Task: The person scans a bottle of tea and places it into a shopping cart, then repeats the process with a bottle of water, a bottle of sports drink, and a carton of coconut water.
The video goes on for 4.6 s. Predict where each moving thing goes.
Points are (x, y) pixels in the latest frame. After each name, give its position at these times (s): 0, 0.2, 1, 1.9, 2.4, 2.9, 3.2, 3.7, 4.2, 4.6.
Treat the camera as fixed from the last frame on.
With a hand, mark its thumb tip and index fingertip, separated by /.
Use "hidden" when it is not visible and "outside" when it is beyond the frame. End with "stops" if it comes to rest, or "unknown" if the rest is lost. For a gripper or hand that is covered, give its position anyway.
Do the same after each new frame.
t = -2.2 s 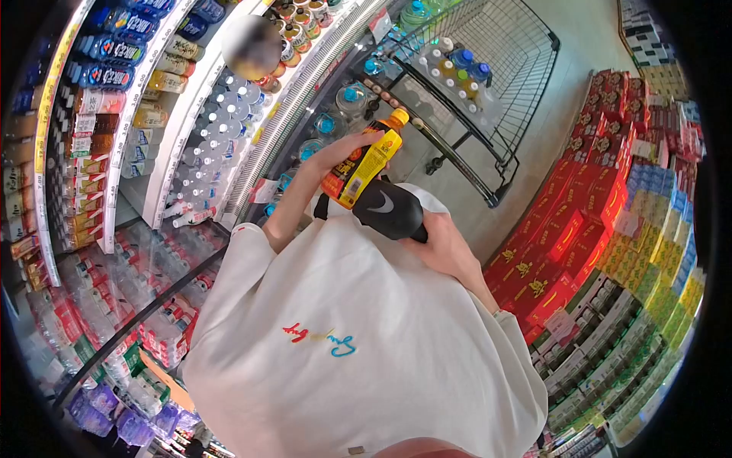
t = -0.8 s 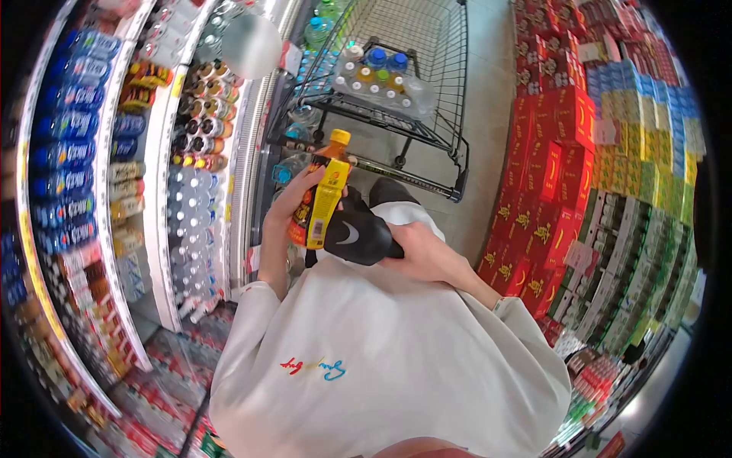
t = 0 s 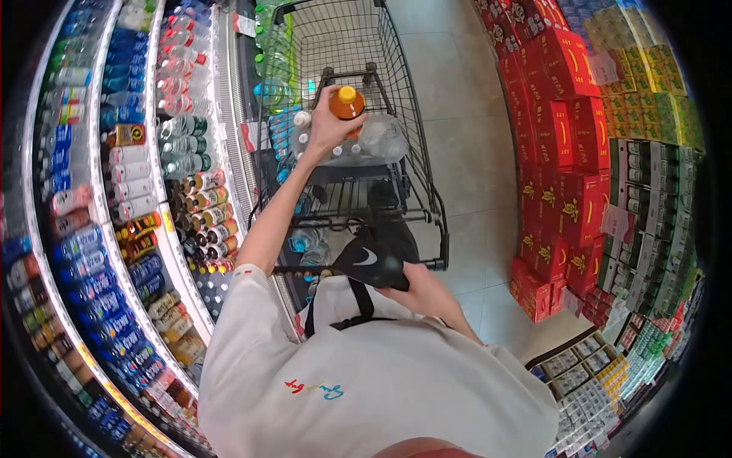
black handheld barcode scanner: (372, 263) (392, 244) (399, 226) (296, 281) (304, 296) (289, 299) (274, 308) (309, 349) (329, 373) (338, 410)
yellow-labeled iced tea bottle: (347, 109) (373, 93) (370, 111) (365, 115) stops
yellow-labeled iced tea bottle: (137, 227) (137, 227) (137, 227) (137, 227) (138, 225) (161, 273) (235, 336) (337, 365) (365, 387) (351, 412)
left hand: (364, 116)/(343, 91) (379, 101)/(373, 79) (368, 117)/(368, 112) (173, 245)/(164, 251) (142, 217)/(139, 226) (155, 277)/(152, 280) (220, 341)/(217, 327) (320, 370)/(322, 353) (354, 391)/(357, 375) (346, 418)/(338, 406)
right hand: (380, 289)/(381, 271) (398, 268)/(397, 256) (402, 248)/(403, 241) (303, 302)/(314, 297) (307, 316)/(316, 315) (296, 319)/(305, 317) (288, 327)/(298, 321) (327, 355)/(329, 349) (344, 375)/(344, 368) (353, 412)/(355, 406)

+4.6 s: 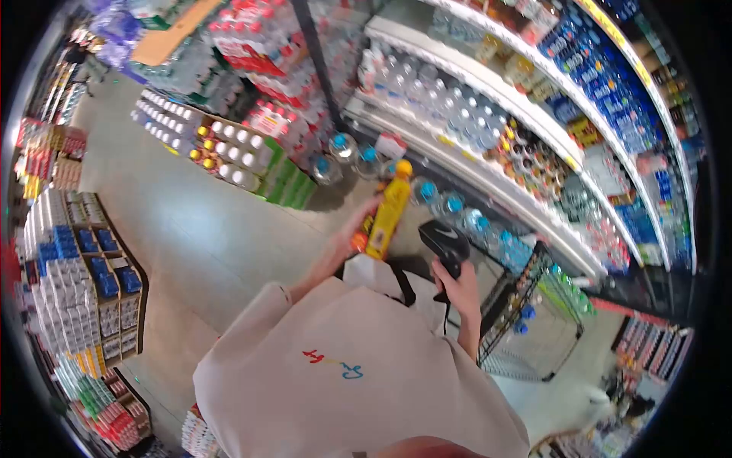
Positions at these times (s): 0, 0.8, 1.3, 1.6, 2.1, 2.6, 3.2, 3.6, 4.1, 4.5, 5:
black handheld barcode scanner: (445, 243) (453, 258) (500, 265) (512, 265) (513, 245) (492, 208) (512, 244) (539, 317) (519, 371) (498, 375) (507, 375)
yellow-labeled iced tea bottle: (384, 213) (428, 200) (474, 212) (480, 218) (486, 200) (478, 172) (499, 208) (534, 264) (546, 340) (516, 355) (497, 346)
left hand: (379, 197)/(400, 202) (438, 188)/(443, 203) (488, 202)/(482, 212) (497, 208)/(489, 220) (501, 192)/(497, 202) (494, 164)/(490, 179) (514, 205)/(506, 215) (549, 267)/(537, 274) (549, 353)/(553, 346) (512, 359)/(522, 360) (497, 348)/(505, 347)
right hand: (436, 262)/(437, 266) (455, 287)/(459, 266) (503, 288)/(507, 266) (514, 288)/(516, 267) (515, 269)/(518, 250) (491, 230)/(499, 221) (505, 264)/(513, 258) (528, 335)/(533, 332) (516, 374)/(513, 373) (503, 370)/(498, 369) unknown

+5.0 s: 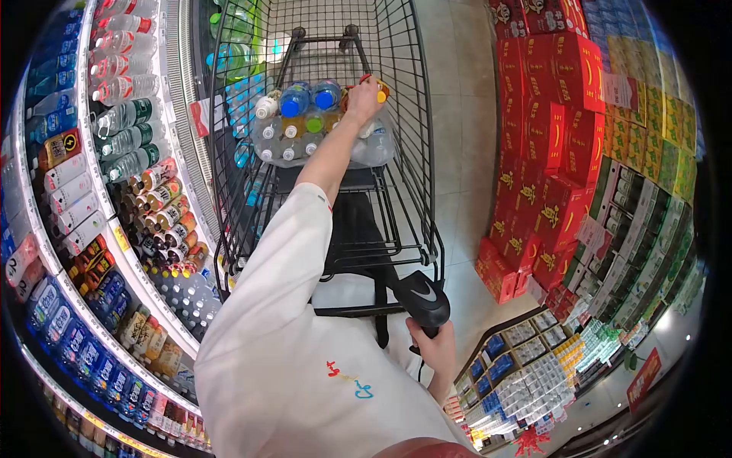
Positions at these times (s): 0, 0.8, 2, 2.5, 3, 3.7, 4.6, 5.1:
black handheld barcode scanner: (422, 312) (416, 311) (533, 241) (539, 73) outside hidden outside outside
yellow-labeled iced tea bottle: (377, 95) (365, 81) stops
black wire shopping cart: (324, 126) (324, 126) (348, 159) (337, 119) (342, 47) (309, 42) (262, 62) (250, 58)
left hand: (382, 102)/(371, 83) (357, 255)/(334, 220) (339, 295)/(324, 299) (319, 290)/(309, 296) outside outside outside outside

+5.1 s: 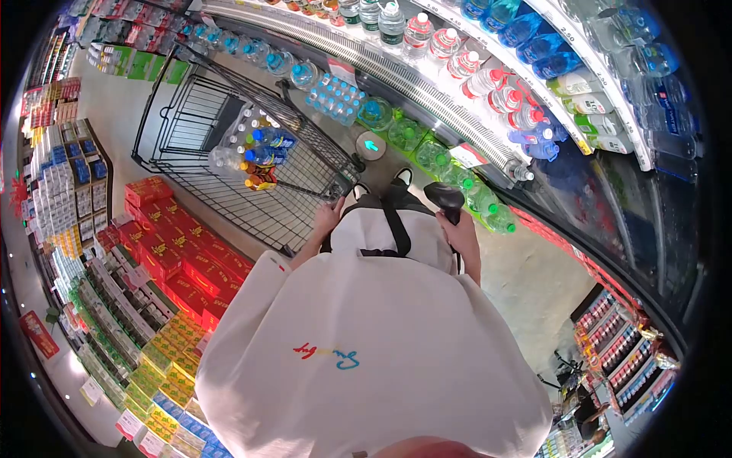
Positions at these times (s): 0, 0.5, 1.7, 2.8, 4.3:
black wire shopping cart: (249, 152) (254, 159) (259, 165) (232, 157) (240, 145)
left hand: (345, 200)/(340, 206) (352, 214)/(343, 220) (360, 209)/(356, 194) (316, 171)/(309, 180) (182, 190)/(186, 189)
right hand: (438, 215)/(443, 218) (450, 213)/(455, 214) (449, 211)/(454, 215) (435, 208)/(439, 209) (403, 229)/(417, 226)

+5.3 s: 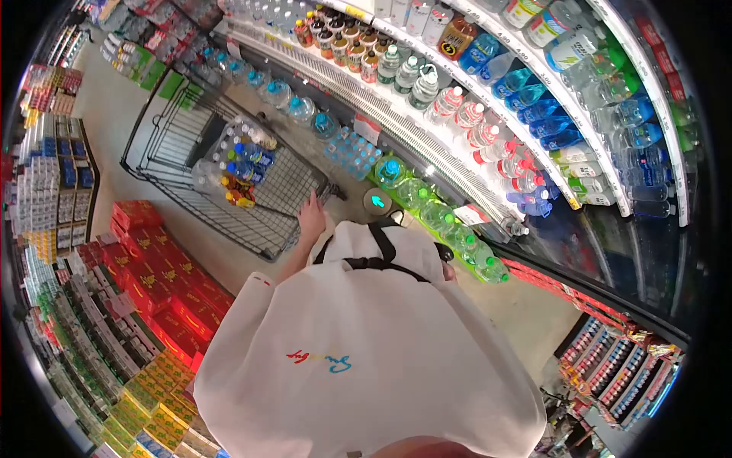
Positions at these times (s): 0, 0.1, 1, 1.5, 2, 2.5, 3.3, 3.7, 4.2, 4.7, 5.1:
black handheld barcode scanner: (444, 252) (444, 255) (452, 262) (442, 257) (443, 223) (423, 206) (431, 173) (429, 197) (402, 220) (355, 206) (295, 190)
black wire shopping cart: (232, 169) (232, 166) (223, 156) (216, 144) stops
white bottle with dark cap: (383, 8) (383, 8) (383, 8) (383, 8) (383, 8) outside (362, 116) (378, 137) (368, 162) (333, 158) (290, 147)
left hand: (321, 203)/(312, 190) (319, 203)/(313, 189) (296, 186)/(294, 184) (289, 174)/(287, 172) (378, 14)/(366, 5) (384, 0)/outside (349, 91)/(379, 102) (369, 112)/(398, 126) (362, 139)/(388, 155) (321, 136)/(350, 147) (279, 129)/(305, 136)
right hand: (430, 268)/(428, 261) (432, 263)/(427, 262) (442, 265)/(437, 273) (426, 259)/(424, 268) (429, 228)/(429, 236) (408, 211)/(411, 221) (420, 185)/(423, 191) (422, 222)/(425, 212) (417, 246)/(411, 219) (369, 235)/(365, 208) (304, 216)/(308, 196)

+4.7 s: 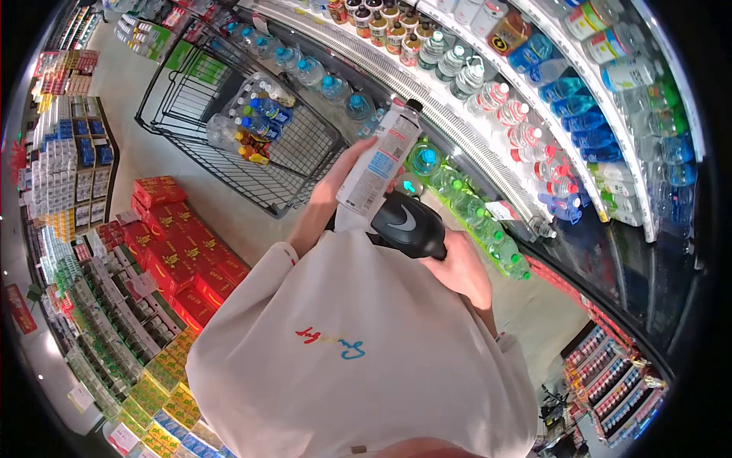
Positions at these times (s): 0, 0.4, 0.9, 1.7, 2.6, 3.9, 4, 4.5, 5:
black handheld barcode scanner: (408, 226) (342, 201) (329, 185) (350, 171) (373, 168) (467, 166) (463, 162) (386, 148) (336, 178)
white bottle with dark cap: (380, 160) (330, 144) (295, 125) (285, 108) (283, 101) stops
white bottle with dark cap: outside outside outside outside outside outside (382, 7) (344, 93) (334, 131)
left hand: (370, 137)/(400, 150) (320, 124)/(350, 134) (284, 115)/(304, 118) (297, 106)/(279, 110) (274, 98)/(267, 100) outside outside (341, 66)/(365, 79) (349, 110)/(361, 115)
right hand: (420, 258)/(418, 228) (353, 234)/(357, 210) (326, 211)/(334, 197) (336, 184)/(343, 196) (360, 184)/(376, 191) (457, 179)/(459, 190) (452, 178)/(455, 187) (381, 169)/(388, 164) (332, 204)/(343, 193)

